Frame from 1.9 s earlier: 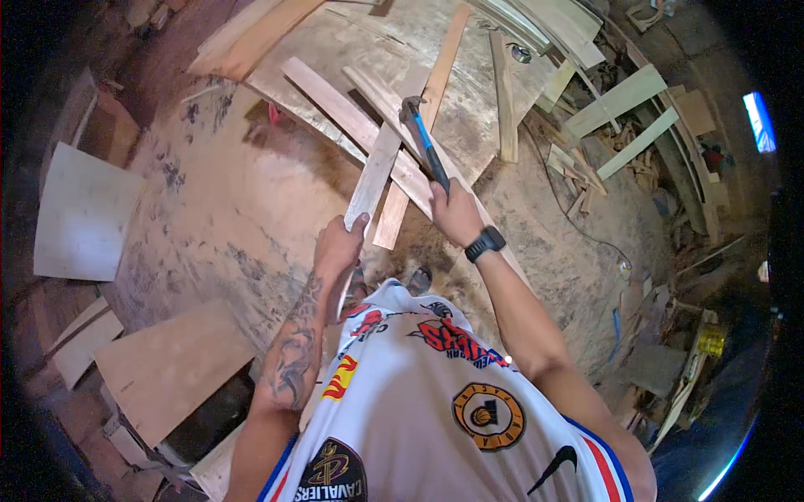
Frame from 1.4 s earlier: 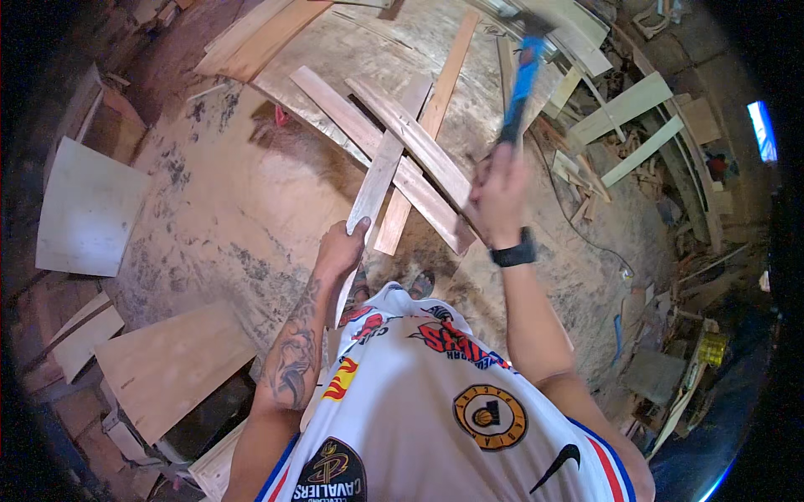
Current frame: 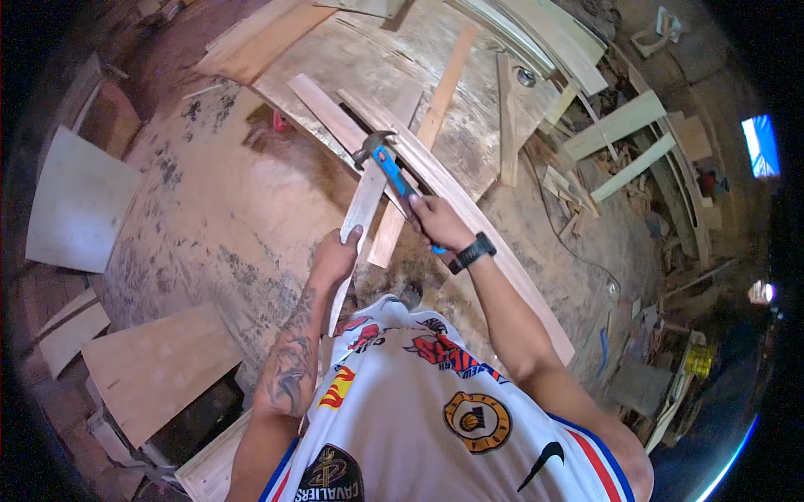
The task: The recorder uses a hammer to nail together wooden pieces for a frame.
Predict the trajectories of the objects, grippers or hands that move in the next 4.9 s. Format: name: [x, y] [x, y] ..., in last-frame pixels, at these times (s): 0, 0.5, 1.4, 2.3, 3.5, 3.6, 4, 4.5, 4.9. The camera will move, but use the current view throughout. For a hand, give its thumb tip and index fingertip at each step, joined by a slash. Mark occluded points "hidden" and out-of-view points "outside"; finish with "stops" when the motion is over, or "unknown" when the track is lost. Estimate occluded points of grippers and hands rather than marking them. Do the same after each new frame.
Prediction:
blue and black claw hammer: [394, 176] [437, 156] [440, 108] [572, 310] [523, 325] [526, 317] [557, 273] [552, 220] [540, 150]
crossed pair of pale planks, one with a gray bark edge: [392, 136] [386, 132] [379, 132] [532, 104] [476, 357] [488, 316] [461, 152] [479, 116] [474, 128]
left hand: [359, 227]/[350, 243] [357, 228]/[347, 240] [352, 221]/[345, 233] [438, 240]/[438, 249] [421, 469]/[399, 457] [419, 440]/[396, 426] [394, 225]/[370, 204] [420, 150]/[400, 111] [469, 148]/[449, 125]
right hand: [420, 193]/[422, 215] [448, 178]/[445, 197] [432, 173]/[446, 176] [552, 334]/[539, 342] [515, 333]/[514, 342] [516, 326]/[514, 336] [539, 299]/[534, 305] [533, 253]/[531, 259] [542, 182]/[539, 189]

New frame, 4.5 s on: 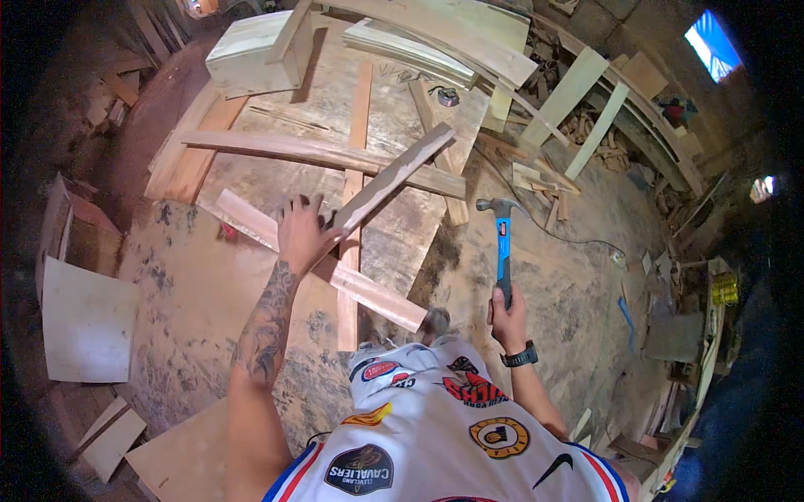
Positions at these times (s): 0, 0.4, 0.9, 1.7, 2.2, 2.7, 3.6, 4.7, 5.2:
blue and black claw hammer: [504, 248] [469, 182] [436, 199] [483, 152] [451, 173] [449, 164] [433, 126] stops
crossed pair of pale planks, one with a gray bark edge: [396, 172] [400, 181] [402, 183] [411, 182] [412, 180] [407, 180] [408, 177] [449, 70] [519, 31]
crossed pair of pink and reddish-brown planks: [349, 281] [349, 281] [349, 281] [349, 281] [349, 281] [349, 281] [349, 281] [326, 327] [336, 283]
left hand: [348, 230]/[319, 198] [401, 203]/[375, 186] [404, 202]/[380, 189] [408, 200]/[382, 189] [407, 199]/[381, 190] [407, 200]/[380, 187] [282, 320]/[272, 322] [334, 326]/[328, 326] [349, 283]/[337, 286]
right hand: [494, 288]/[495, 292] [480, 214]/[481, 221] [471, 204]/[480, 199] [479, 182]/[478, 184] [467, 190]/[472, 207] [466, 188]/[469, 203] [370, 227]/[356, 198] outside outside

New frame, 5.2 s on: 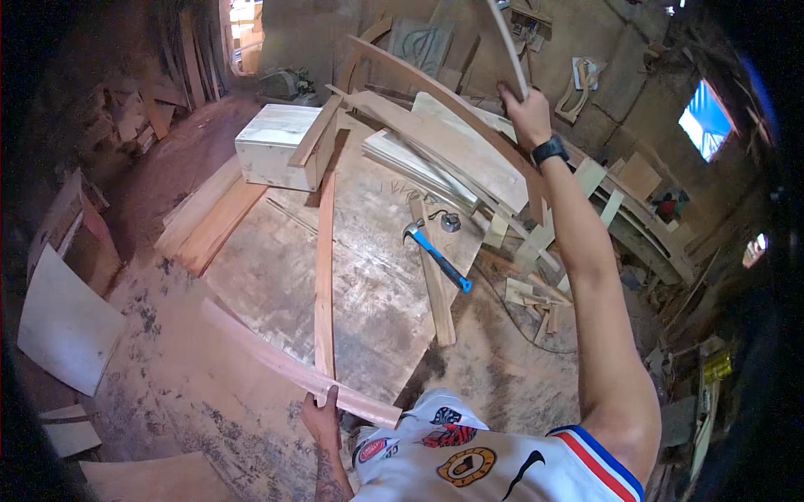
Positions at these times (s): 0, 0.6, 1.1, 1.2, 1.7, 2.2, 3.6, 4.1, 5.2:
blue and black claw hammer: [436, 256] [436, 256] [436, 256] [436, 256] [435, 260] [431, 256] [413, 352] [421, 348] [391, 348]
crossed pair of pale planks, one with a gray bark edge: [525, 169] [472, 146] [485, 176] stops
crossed pair of pink and reddish-brown planks: [325, 387] [365, 375] [369, 355] [370, 345] stops
left hand: [337, 389]/[325, 388] [372, 374]/[356, 376] [378, 353]/[340, 354] [373, 338]/[346, 336] [435, 204]/[432, 200] [415, 205]/[417, 194] [360, 337]/[360, 334] stops
right hand: [503, 88]/[510, 100] [468, 156]/[472, 145] [444, 199]/[450, 186] [443, 247]/[449, 236] [445, 288]/[444, 274] [437, 283]/[443, 273] [439, 390]/[440, 388] [444, 388]/[445, 385] [433, 377]/[437, 369]

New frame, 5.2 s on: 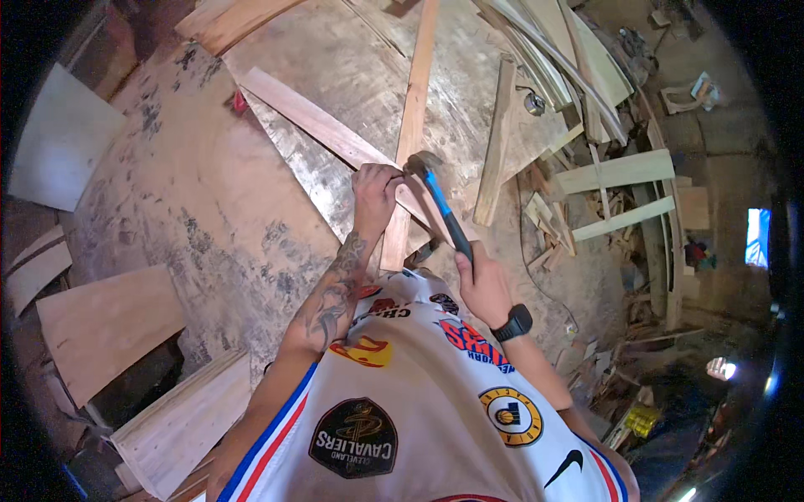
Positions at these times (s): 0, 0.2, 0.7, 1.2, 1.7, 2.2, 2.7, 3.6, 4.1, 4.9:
blue and black claw hammer: [440, 201] [462, 198] [469, 181] [514, 182] [595, 226] [614, 285] [469, 224] [432, 211] [469, 178] [457, 190]
left hand: [397, 179]/[400, 172] [390, 148]/[387, 137] [398, 136]/[387, 115] [396, 135]/[384, 116] [397, 137]/[384, 116] [397, 135]/[384, 115] [399, 132]/[386, 114] [400, 130]/[385, 111] [395, 128]/[384, 112] [392, 129]/[382, 117]
right hand: [464, 257]/[470, 250] [471, 262]/[475, 253] [477, 261]/[479, 254] [488, 260]/[492, 249] [496, 264]/[499, 249] [509, 274]/[504, 259] [471, 275]/[485, 268] [461, 267]/[471, 261] [480, 236]/[474, 244] [477, 231]/[477, 233]

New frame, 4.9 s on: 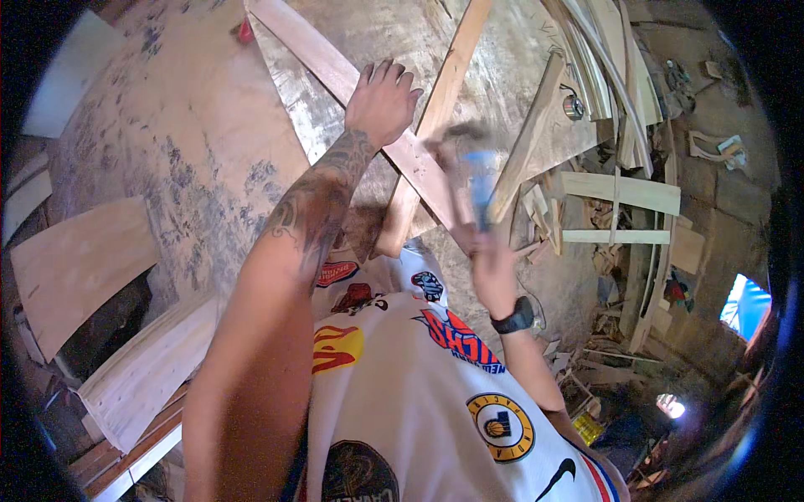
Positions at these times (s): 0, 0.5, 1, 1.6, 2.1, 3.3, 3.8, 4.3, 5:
blue and black claw hammer: [479, 186] [480, 181] [491, 230] [577, 282] [613, 309] [391, 219] [353, 178] [325, 215] [390, 186]
crossed pair of pink and reddish-brown planks: [416, 163] [416, 163] [415, 169] [496, 202] hidden [323, 123] [316, 120] stops
left hand: [416, 94]/[407, 78] [417, 93]/[406, 79] [419, 133]/[395, 130] [496, 134]/[444, 123] unknown
right hand: [488, 235]/[485, 235] [475, 243]/[480, 235] [478, 278]/[479, 278] [546, 307]/[531, 301] [581, 319]/[566, 313] [399, 263]/[408, 267] [386, 232]/[406, 226] [369, 258]/[373, 244] [400, 211]/[393, 229]

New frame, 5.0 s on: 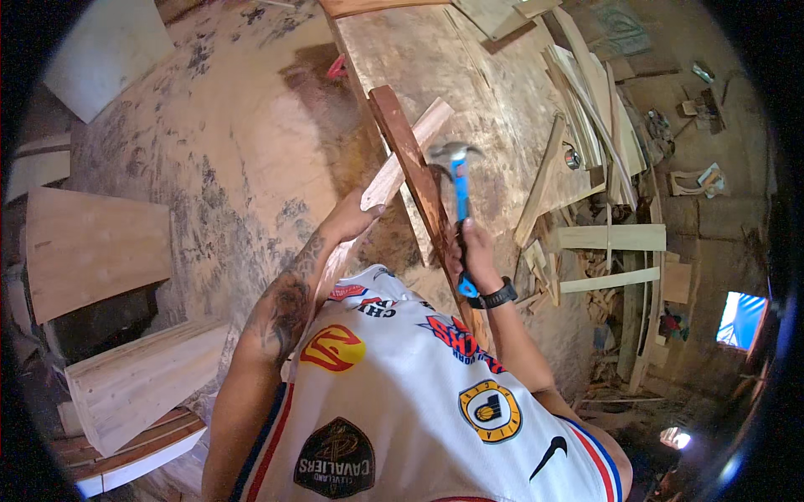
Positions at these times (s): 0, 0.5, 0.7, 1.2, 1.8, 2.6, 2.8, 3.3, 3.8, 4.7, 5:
blue and black claw hammer: [461, 201] [509, 180] [445, 203] [506, 164] [441, 199] [498, 144] stops
crossed pair of pink and reddish-brown planks: [407, 151] [408, 153] [406, 153] [406, 152] [406, 152] [404, 154] [405, 154] [395, 156] [337, 75] [195, 77] [262, 164]
left hand: [383, 208]/[371, 188] [381, 210]/[369, 195] [382, 207]/[370, 194] [380, 208]/[368, 195] [383, 207]/[372, 198] [375, 208]/[367, 200] [363, 224]/[348, 206] [346, 251]/[331, 216] [311, 200]/[288, 182] [256, 153]/[246, 153] [244, 193]/[231, 191]
right hand: [466, 220]/[457, 237] [496, 206]/[481, 225] [453, 221]/[453, 234] [484, 209]/[482, 213] [467, 222]/[473, 220] [503, 178]/[517, 170] [468, 271]/[492, 250] [455, 306]/[467, 302] [501, 283]/[523, 254] [630, 237]/[664, 192] [493, 196]/[510, 175]

